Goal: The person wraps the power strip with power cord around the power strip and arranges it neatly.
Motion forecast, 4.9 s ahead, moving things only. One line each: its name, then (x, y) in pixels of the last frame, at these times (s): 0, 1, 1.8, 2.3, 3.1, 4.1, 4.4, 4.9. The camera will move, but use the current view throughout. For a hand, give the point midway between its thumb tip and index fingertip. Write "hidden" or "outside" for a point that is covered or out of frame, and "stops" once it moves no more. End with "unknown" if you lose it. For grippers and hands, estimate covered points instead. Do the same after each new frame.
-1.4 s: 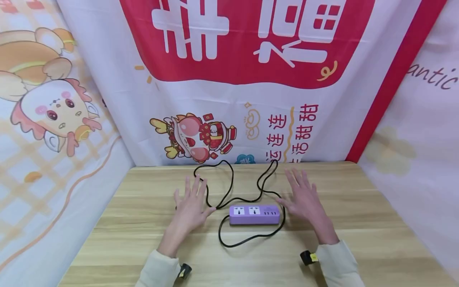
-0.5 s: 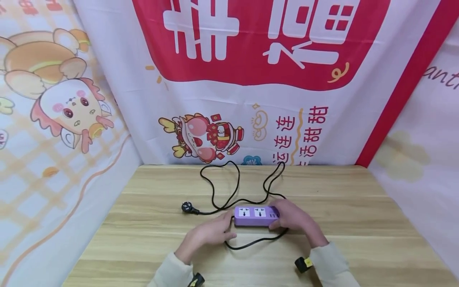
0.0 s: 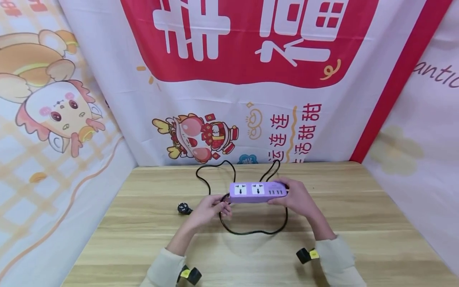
purple power strip with black cord: (258, 191) (248, 182) (247, 201) (247, 201) (249, 187) (256, 168) stops
left hand: (226, 204) (239, 204) (230, 197) (226, 194) (224, 182) (236, 187) (238, 189) (239, 191)
right hand: (265, 191) (257, 182) (256, 194) (255, 195) (258, 185) (265, 170) stops

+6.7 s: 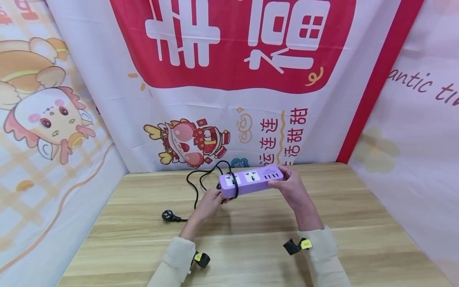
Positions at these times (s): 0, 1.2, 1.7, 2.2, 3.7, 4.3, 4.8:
purple power strip with black cord: (251, 181) (249, 199) (245, 189) (240, 180) (257, 163) (252, 165) (247, 175)
left hand: (223, 196) (222, 189) (224, 185) (219, 182) (232, 200) (231, 200) (225, 194)
right hand: (263, 174) (257, 191) (254, 186) (248, 180) (269, 164) (264, 167) (260, 171)

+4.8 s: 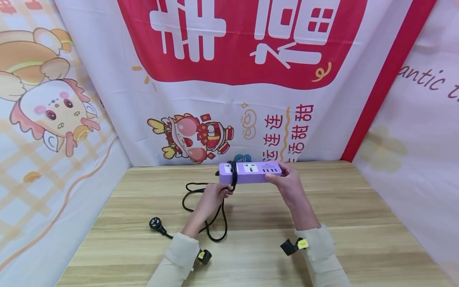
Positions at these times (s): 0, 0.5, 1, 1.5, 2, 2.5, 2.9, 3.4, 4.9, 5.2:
purple power strip with black cord: (250, 171) (245, 187) (243, 194) (242, 196) (243, 188) (243, 178) (245, 171) (251, 165) (257, 158) (251, 159)
left hand: (228, 190) (220, 183) (216, 180) (218, 180) (222, 181) (222, 176) (221, 177) (231, 183) (236, 187) (232, 186)
right hand: (264, 168) (256, 179) (252, 187) (249, 189) (251, 184) (250, 177) (253, 171) (260, 165) (270, 159) (266, 160)

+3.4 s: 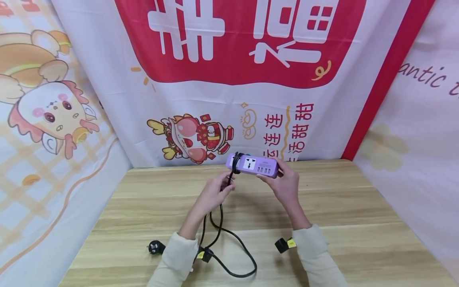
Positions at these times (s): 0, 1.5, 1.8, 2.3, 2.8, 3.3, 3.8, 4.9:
purple power strip with black cord: (252, 165) (257, 158) (252, 159) (262, 156) (252, 164) (243, 185) (239, 204) (247, 180)
left hand: (232, 183) (237, 187) (232, 186) (232, 187) (224, 187) (215, 178) (215, 177) (225, 176)
right hand: (260, 165) (270, 159) (267, 160) (275, 157) (266, 162) (254, 176) (247, 193) (256, 175)

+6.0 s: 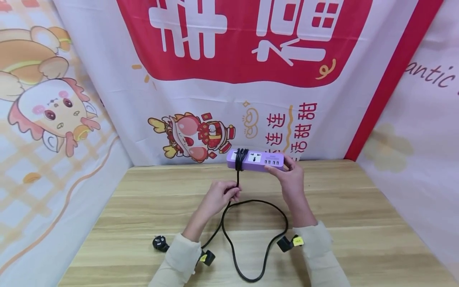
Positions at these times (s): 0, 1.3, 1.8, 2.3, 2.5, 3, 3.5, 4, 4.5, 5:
purple power strip with black cord: (255, 161) (251, 161) (242, 182) (238, 202) (239, 199) (241, 188) (244, 176) (250, 166) (253, 164) (256, 161)
left hand: (237, 191) (230, 195) (219, 189) (222, 187) (221, 186) (225, 181) (231, 182) (238, 189) stops
right hand: (268, 160) (266, 160) (255, 175) (247, 193) (246, 191) (247, 184) (251, 174) (261, 166) (265, 163) (268, 161)

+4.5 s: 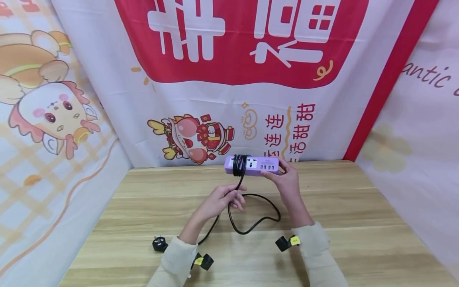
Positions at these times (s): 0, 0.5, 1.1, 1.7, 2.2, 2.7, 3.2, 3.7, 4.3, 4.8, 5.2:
purple power strip with black cord: (252, 165) (255, 162) (253, 161) (247, 167) (240, 189) (239, 205) (238, 203) (237, 200) (237, 196) (240, 196) (242, 193)
left hand: (240, 191) (240, 191) (239, 192) (231, 192) (229, 193) (228, 195) (227, 192) (226, 187) (222, 186) stops
right hand: (264, 164) (267, 162) (267, 161) (262, 163) (252, 181) (248, 195) (243, 197) (244, 195) (243, 192) (246, 190) (251, 188)

